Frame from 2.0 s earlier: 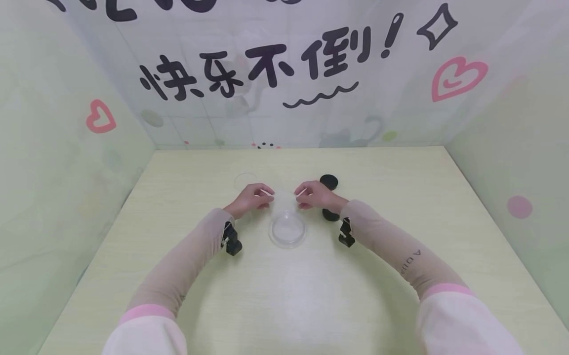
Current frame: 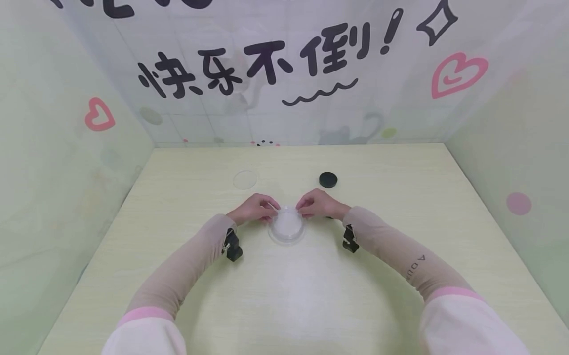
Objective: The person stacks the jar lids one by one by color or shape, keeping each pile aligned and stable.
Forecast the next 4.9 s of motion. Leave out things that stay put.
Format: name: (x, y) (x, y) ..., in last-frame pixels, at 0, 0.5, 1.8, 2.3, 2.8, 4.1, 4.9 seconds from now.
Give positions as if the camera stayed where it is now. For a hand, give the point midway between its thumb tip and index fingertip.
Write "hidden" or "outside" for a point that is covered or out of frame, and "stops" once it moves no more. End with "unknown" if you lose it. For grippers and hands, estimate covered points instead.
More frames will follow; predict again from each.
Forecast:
left hand: (279, 212) (278, 214) (278, 215) (276, 211) (271, 204) (240, 184) (235, 179)
right hand: (299, 212) (298, 214) (297, 216) (297, 214) (289, 207) (268, 185) (265, 180)

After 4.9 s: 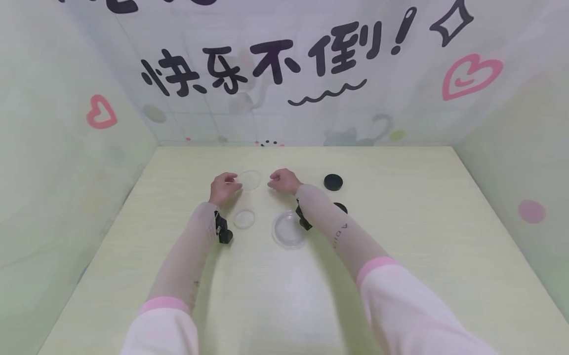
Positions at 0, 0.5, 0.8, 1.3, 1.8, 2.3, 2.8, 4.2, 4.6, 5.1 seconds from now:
medium clear plastic lid: (248, 179) (248, 181) (248, 180) (250, 180) (254, 183) (259, 187) (268, 191) (276, 195) (278, 194) (283, 196)
left hand: (239, 180) (237, 180) (237, 180) (240, 180) (243, 182) (249, 185) (258, 188) (265, 190) (267, 186) (270, 189)
right hand: (269, 181) (266, 179) (263, 179) (261, 178) (267, 178) (272, 183) (280, 187) (288, 190) (290, 186) (294, 187)

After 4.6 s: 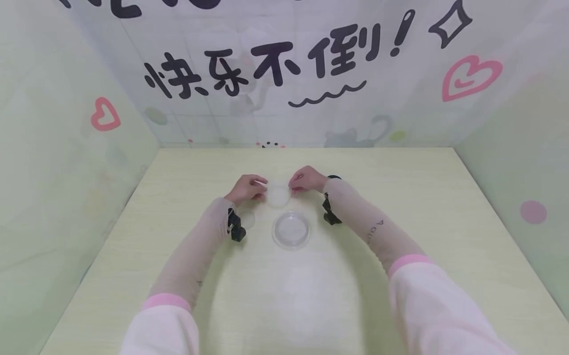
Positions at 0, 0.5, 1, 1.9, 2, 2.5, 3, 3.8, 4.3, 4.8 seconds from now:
medium clear plastic lid: (278, 194) (283, 197) (288, 205) (290, 217) (289, 218) (291, 223) (291, 226) (291, 227) (291, 228) (287, 230)
left hand: (267, 187) (271, 190) (276, 199) (279, 207) (279, 208) (282, 212) (282, 215) (281, 216) (278, 211) (267, 199)
right hand: (291, 186) (295, 188) (300, 195) (301, 207) (301, 208) (301, 212) (301, 216) (301, 217) (303, 214) (288, 201)

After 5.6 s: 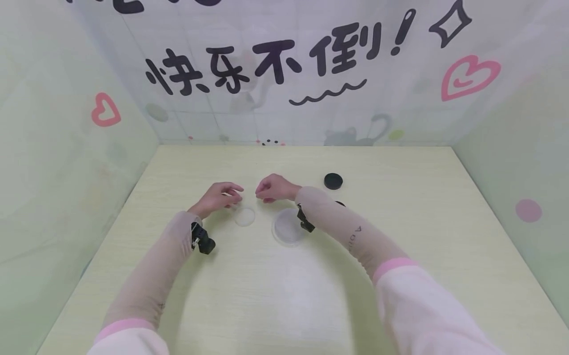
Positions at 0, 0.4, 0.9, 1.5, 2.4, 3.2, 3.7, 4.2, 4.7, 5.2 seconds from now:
small clear plastic lid: (244, 216) (244, 216) (244, 216) (244, 216) (247, 212) (267, 201) (278, 201) (286, 206) (290, 214) (291, 218)
left hand: (242, 195) (242, 199) (241, 206) (240, 208) (243, 204) (262, 194) (273, 193) (281, 198) (285, 206) (286, 209)
right hand: (257, 196) (250, 198) (250, 205) (251, 208) (254, 205) (274, 192) (285, 192) (294, 198) (298, 207) (299, 211)

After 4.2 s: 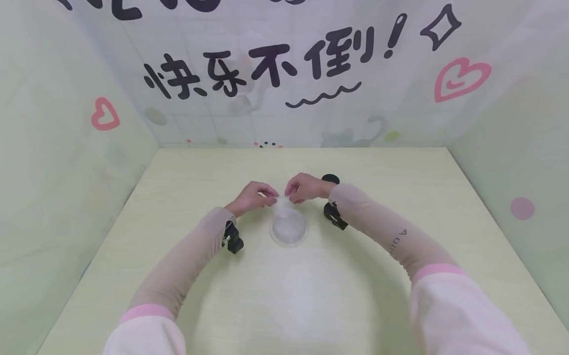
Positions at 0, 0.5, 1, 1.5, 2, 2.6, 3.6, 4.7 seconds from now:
small clear plastic lid: (283, 207) (287, 214) (288, 218) (288, 219) stops
left hand: (278, 199) (282, 207) (283, 210) (284, 212) (284, 213) (284, 211) (291, 201) (320, 182)
right hand: (291, 198) (295, 208) (296, 212) (296, 214) (296, 215) (296, 213) (313, 201) (334, 188)

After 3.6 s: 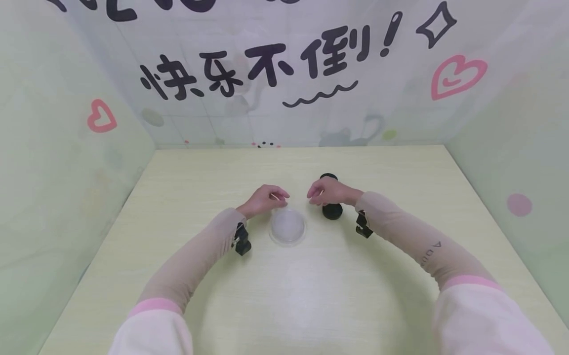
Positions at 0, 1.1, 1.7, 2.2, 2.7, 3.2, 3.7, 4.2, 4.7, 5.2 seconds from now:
left hand: (289, 200) (318, 182) (326, 174) (329, 175) (328, 180) (326, 182) stops
right hand: (311, 201) (332, 187) (339, 181) stops

